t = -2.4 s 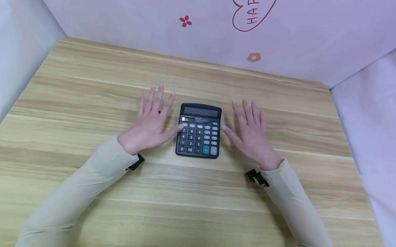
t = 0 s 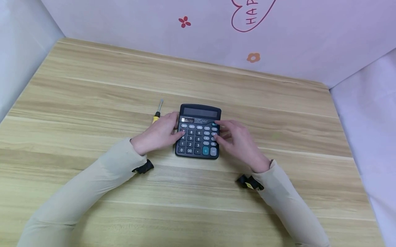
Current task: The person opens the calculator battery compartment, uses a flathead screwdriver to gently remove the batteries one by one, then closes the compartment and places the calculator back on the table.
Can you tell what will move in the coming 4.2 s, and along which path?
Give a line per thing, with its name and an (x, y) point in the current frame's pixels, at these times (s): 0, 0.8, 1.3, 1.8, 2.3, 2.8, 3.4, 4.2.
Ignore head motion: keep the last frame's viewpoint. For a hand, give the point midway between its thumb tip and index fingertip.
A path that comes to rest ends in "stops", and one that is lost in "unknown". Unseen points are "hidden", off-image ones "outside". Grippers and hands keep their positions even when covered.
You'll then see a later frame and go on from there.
left hand: (186, 124) (186, 122) (186, 124) (190, 124) (191, 122) (189, 115) (190, 118) (195, 124)
right hand: (219, 130) (217, 131) (216, 131) (214, 129) (212, 130) (212, 128) (210, 128) (208, 129)

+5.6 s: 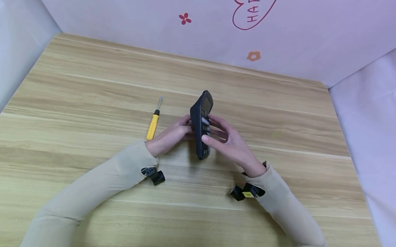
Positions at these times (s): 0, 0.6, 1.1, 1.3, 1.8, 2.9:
right hand: (209, 126) (211, 123) (215, 119) (216, 119) (218, 117) (228, 116)

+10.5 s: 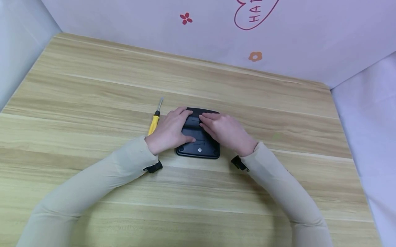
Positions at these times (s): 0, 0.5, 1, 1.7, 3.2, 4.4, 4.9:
small black battery cover: (200, 119) (201, 117) (201, 117) (201, 116) (221, 114) (239, 118) (240, 123)
right hand: (204, 122) (204, 119) (205, 117) (205, 118) (226, 117) (244, 122) (245, 126)

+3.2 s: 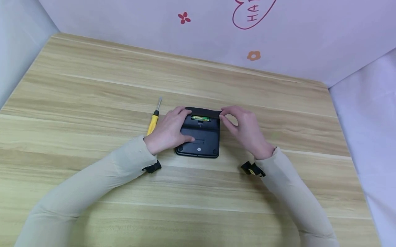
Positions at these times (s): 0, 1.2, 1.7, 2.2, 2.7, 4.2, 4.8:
small black battery cover: (220, 113) (238, 117) (239, 122) (240, 125) (240, 126) hidden (243, 127)
right hand: (225, 117) (243, 121) (243, 126) (243, 129) (244, 130) (220, 127) (216, 130)

